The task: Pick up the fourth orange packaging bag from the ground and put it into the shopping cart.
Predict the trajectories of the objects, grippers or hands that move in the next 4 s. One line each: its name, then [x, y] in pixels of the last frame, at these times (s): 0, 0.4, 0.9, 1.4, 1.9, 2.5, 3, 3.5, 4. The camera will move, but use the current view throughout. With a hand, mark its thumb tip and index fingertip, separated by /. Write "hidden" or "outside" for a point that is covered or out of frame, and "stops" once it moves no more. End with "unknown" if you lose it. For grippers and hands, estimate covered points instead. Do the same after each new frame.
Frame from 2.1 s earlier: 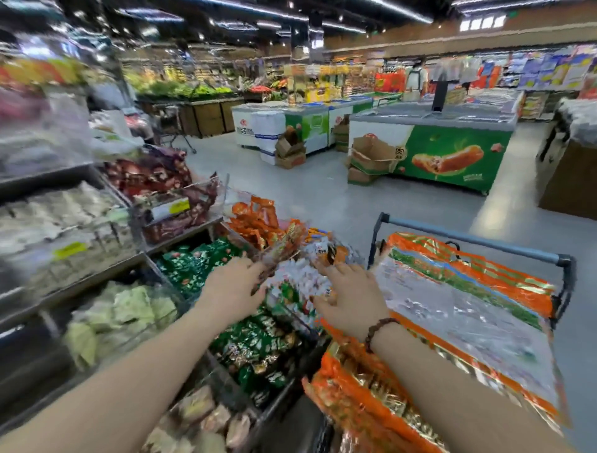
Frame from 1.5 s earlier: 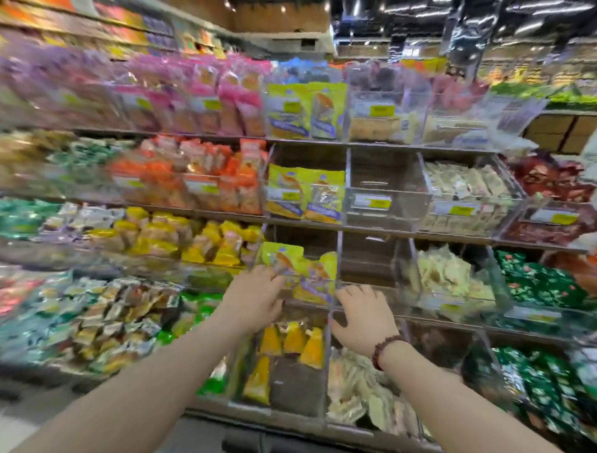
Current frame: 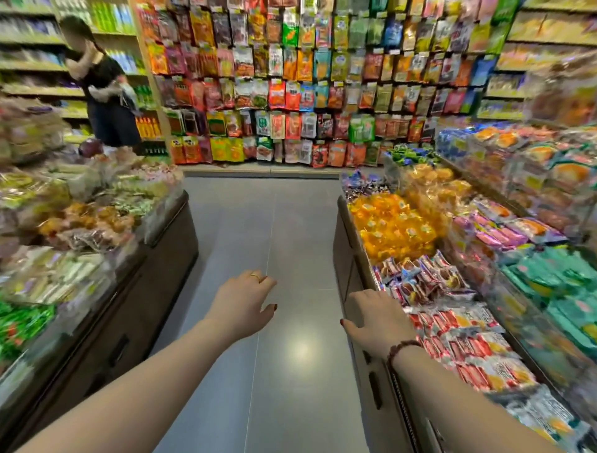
left hand: [277, 301]/[275, 278] [262, 221]/[261, 210] [259, 178]/[259, 171] [264, 153]/[265, 147] [274, 141]/[276, 138] [301, 136]/[304, 135] [325, 134]/[330, 133] [357, 141]/[363, 142] [377, 148]/[382, 154]
right hand: [340, 314]/[347, 292] [307, 229]/[315, 218] [293, 186]/[300, 180] [291, 161]/[297, 158] [294, 149]/[301, 148] [315, 144]/[321, 143] [331, 144]/[337, 146] [354, 152]/[360, 155] [364, 155]/[367, 160]

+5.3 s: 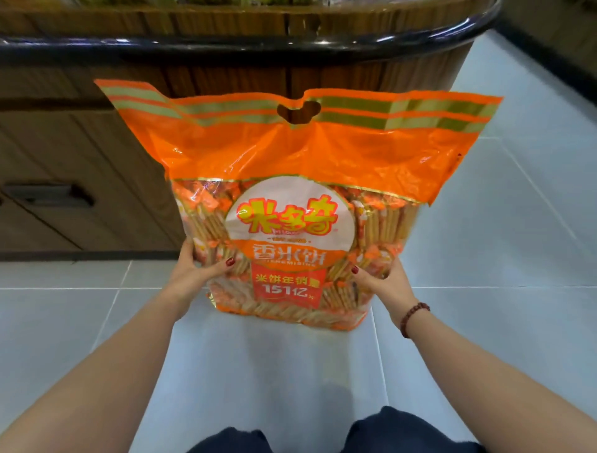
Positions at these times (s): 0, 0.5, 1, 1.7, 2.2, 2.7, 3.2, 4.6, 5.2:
orange bag of rice crackers: [291, 213] [289, 215] [312, 232] outside hidden hidden outside outside outside
left hand: [233, 263]/[210, 239] [238, 261]/[221, 242] [243, 253]/[222, 230] unknown
right hand: [347, 273]/[365, 249] [346, 265]/[359, 252] [420, 256]/[431, 234] unknown

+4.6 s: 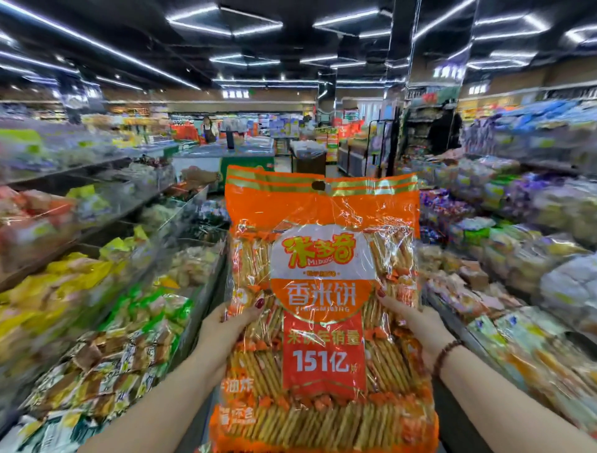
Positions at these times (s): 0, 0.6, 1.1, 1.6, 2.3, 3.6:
orange bag of rice crackers: [322, 313] [311, 228] [299, 202] [286, 174] [266, 159] [264, 173]
left hand: [263, 307]/[253, 299] [283, 229]/[275, 232] [281, 199]/[275, 206] [269, 175]/[265, 175] [252, 154]/[249, 157] [260, 169]/[258, 167]
right hand: [373, 297]/[380, 302] [339, 220]/[345, 223] [317, 198]/[321, 204] [301, 171]/[303, 177] [280, 154]/[284, 157] [267, 170]/[268, 170]

